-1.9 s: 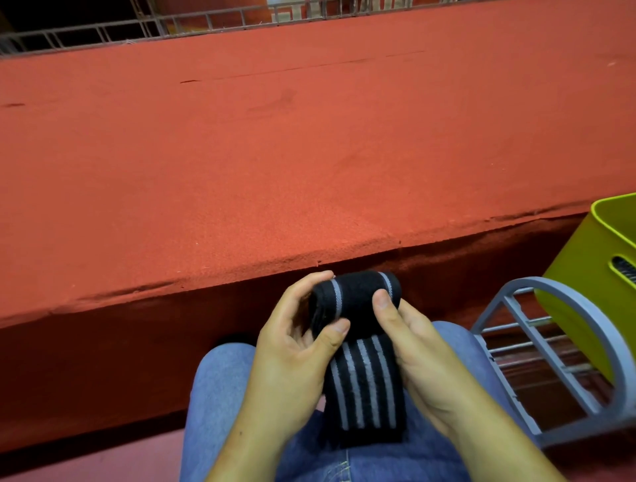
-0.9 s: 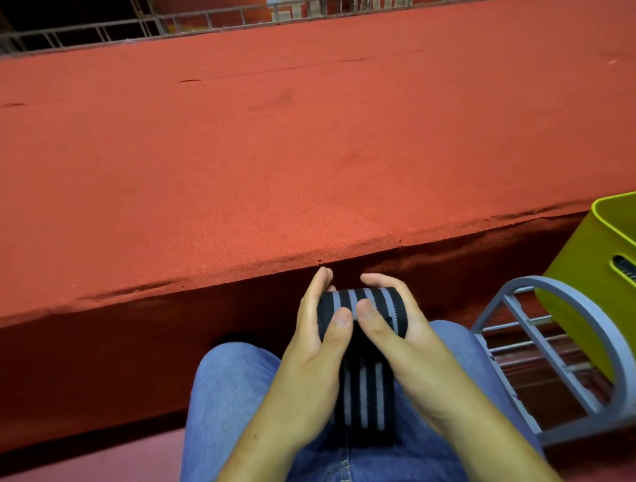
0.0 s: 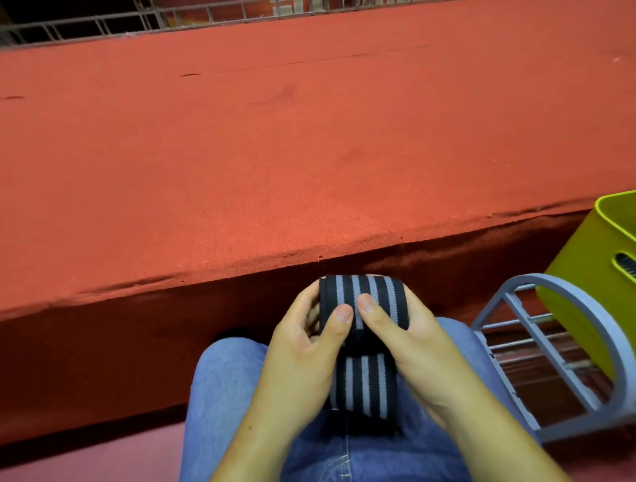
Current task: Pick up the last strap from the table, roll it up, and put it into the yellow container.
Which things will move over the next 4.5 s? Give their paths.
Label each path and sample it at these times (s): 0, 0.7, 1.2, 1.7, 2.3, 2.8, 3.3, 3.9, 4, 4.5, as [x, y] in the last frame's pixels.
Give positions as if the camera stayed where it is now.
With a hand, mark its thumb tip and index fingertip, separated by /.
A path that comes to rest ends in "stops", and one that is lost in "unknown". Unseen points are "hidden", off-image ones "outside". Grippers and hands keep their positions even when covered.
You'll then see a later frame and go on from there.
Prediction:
black strap with gray stripes: [363, 314] [365, 309] [357, 299] [329, 278] [341, 283] [364, 298] [368, 300] [369, 308] [371, 306] [375, 304]
left hand: [347, 310]/[346, 286] [359, 309]/[352, 286] [351, 311]/[331, 270] [322, 293]/[297, 255] [337, 301]/[310, 260] [352, 325]/[342, 275] [355, 330]/[352, 281] [358, 324]/[338, 269] [360, 314]/[339, 272] [355, 318]/[345, 278]
right hand: [357, 299]/[355, 283] [368, 300]/[356, 298] [368, 296]/[343, 300] [346, 313]/[337, 307] [356, 295]/[342, 289] [382, 282]/[344, 289] [375, 291]/[358, 280] [368, 301]/[370, 279] [370, 298]/[371, 279] [367, 305]/[377, 278]

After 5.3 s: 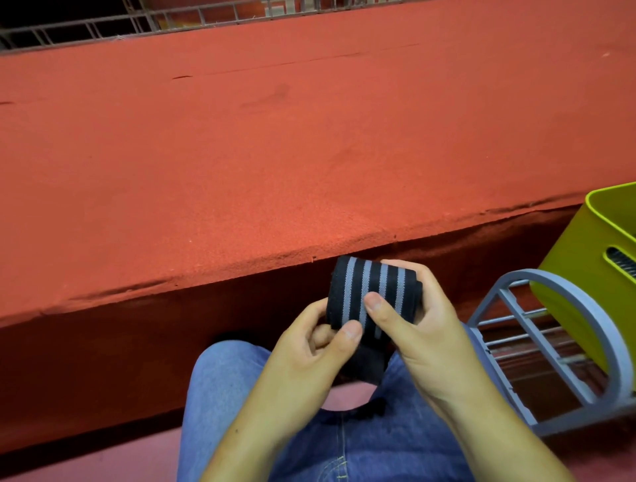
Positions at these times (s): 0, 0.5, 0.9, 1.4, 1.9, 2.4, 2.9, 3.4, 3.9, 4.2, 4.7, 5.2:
black strap with gray stripes: [373, 296] [369, 299] [390, 297] [369, 307] [362, 300] [357, 304] [364, 290] [438, 250] [582, 229] outside outside [625, 291]
left hand: [360, 323]/[357, 301] [345, 316]/[337, 290] [346, 356]/[353, 287] [363, 341]/[366, 336] [353, 324]/[344, 307] [351, 313]/[319, 265] [355, 307]/[341, 263] [457, 259]/[442, 224] outside outside outside [623, 238]/[632, 224]
right hand: [369, 300]/[379, 271] [357, 306]/[378, 274] [388, 298]/[389, 278] [364, 305]/[366, 290] [349, 313]/[359, 286] [355, 312]/[357, 290] [367, 318]/[366, 278] [459, 285]/[460, 237] [630, 264]/[635, 205] outside outside outside

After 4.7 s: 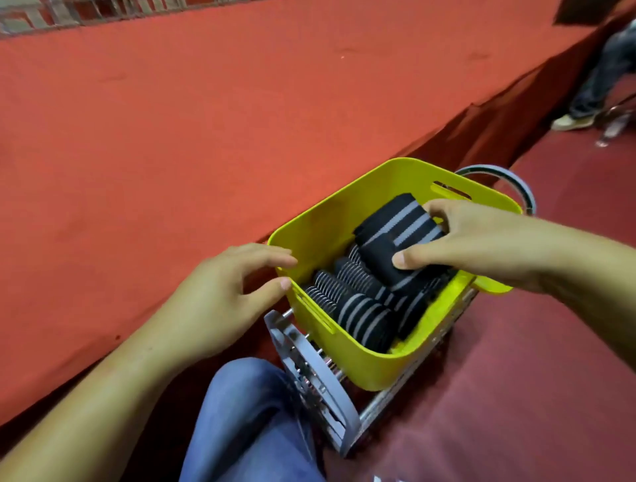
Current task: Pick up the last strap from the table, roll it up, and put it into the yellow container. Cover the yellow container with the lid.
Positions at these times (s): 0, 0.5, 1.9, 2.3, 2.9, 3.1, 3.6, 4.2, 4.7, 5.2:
black strap with gray stripes: [399, 241] [348, 302] [356, 311] [379, 322] [379, 322] [379, 322] [379, 322] [379, 322] [379, 322] hidden
yellow plastic lid: [492, 285] [492, 285] [492, 285] [492, 285] [492, 285] [534, 212] [527, 160] outside [455, 160] [417, 194]
left hand: [292, 278]/[300, 264] [282, 295]/[295, 270] [283, 295]/[297, 267] [308, 249]/[321, 235] [392, 237]/[407, 230] [391, 240]/[406, 235] [388, 238]/[405, 235] [386, 217]/[401, 212] [341, 142]/[357, 159] [306, 210]/[315, 201]
right hand: [392, 267]/[398, 236] [343, 320]/[359, 284] [355, 347]/[350, 317] [368, 232]/[370, 230] [533, 239]/[555, 245] [505, 259]/[521, 272] [504, 242]/[496, 243] [539, 145]/[533, 136] [423, 280]/[417, 221] [511, 192]/[526, 190]

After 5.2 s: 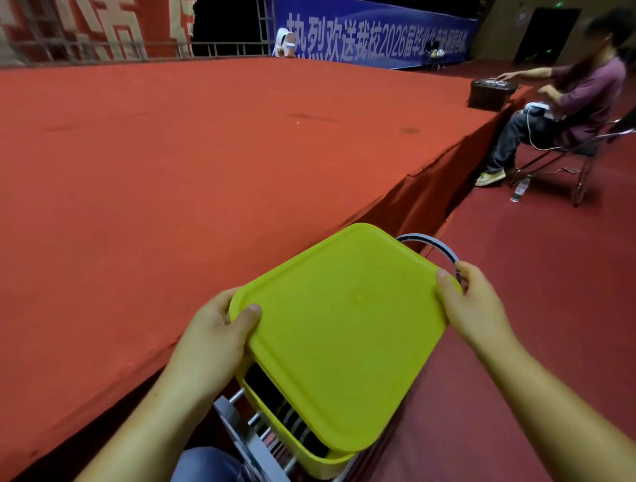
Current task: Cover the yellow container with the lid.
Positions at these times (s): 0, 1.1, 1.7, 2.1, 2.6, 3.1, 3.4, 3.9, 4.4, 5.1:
yellow plastic lid: [343, 328] [326, 338] [327, 334] [325, 333] [319, 332] [322, 339] [324, 337] [317, 334] [322, 340] [319, 341]
left hand: [255, 302]/[264, 292] [228, 315]/[236, 311] [233, 310]/[239, 297] [231, 306]/[238, 294] [228, 302]/[236, 293] [231, 312]/[239, 300] [266, 335]/[257, 306] [357, 475]/[365, 414] [230, 314]/[225, 290] [230, 316]/[240, 296]
right hand: [435, 274]/[448, 269] [367, 261]/[400, 253] [373, 259]/[408, 258] [376, 263]/[410, 255] [371, 261]/[407, 256] [374, 266]/[408, 259] [360, 264]/[393, 246] [362, 267]/[395, 249] [379, 262]/[404, 262] [365, 265]/[392, 250]

